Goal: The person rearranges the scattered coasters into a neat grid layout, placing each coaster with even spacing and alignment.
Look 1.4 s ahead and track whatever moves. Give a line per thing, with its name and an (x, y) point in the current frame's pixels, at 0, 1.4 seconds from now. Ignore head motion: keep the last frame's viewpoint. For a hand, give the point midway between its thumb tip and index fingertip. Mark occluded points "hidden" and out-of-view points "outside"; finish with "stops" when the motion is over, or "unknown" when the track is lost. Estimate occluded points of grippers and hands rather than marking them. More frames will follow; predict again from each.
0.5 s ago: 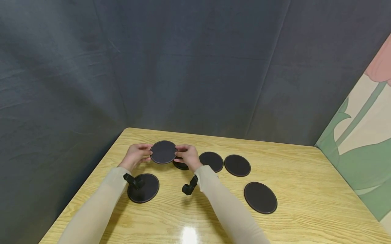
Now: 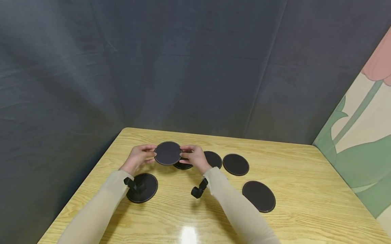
round black coaster: (168, 153) (176, 175)
left hand: (161, 150) (169, 173)
right hand: (184, 151) (193, 173)

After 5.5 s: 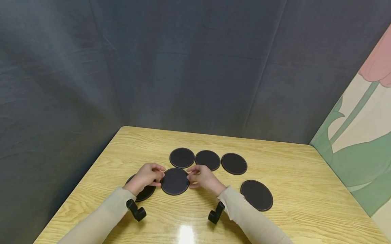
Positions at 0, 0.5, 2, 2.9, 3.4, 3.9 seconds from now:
left hand: (169, 172) (174, 166) (233, 171) (245, 186) (250, 191) (251, 191)
right hand: (192, 175) (194, 166) (258, 172) (277, 187) (276, 189) (273, 190)

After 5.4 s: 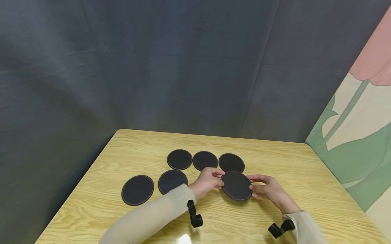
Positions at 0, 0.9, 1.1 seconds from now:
round black coaster: (236, 185) (217, 178) (213, 178)
left hand: (230, 180) (209, 174) (206, 174)
right hand: (252, 183) (233, 174) (229, 173)

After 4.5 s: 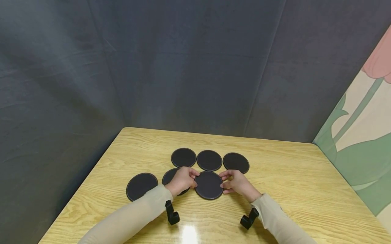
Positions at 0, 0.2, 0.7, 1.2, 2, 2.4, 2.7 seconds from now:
left hand: (202, 182) (203, 182) (203, 182) (203, 182) (203, 176) (199, 172) (193, 168)
right hand: (224, 182) (224, 183) (224, 183) (224, 183) (225, 176) (220, 173) (214, 171)

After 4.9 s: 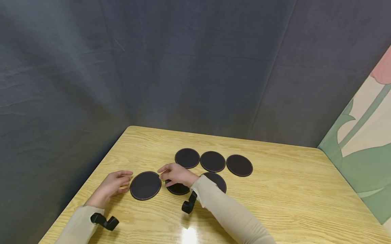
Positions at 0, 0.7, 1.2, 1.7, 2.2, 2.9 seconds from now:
round black coaster: (145, 186) (145, 186) (146, 184) (149, 182) (154, 180) (169, 173)
left hand: (135, 176) (136, 179) (137, 178) (140, 177) (147, 174) (162, 168)
right hand: (163, 175) (160, 177) (162, 176) (165, 175) (171, 175) (185, 168)

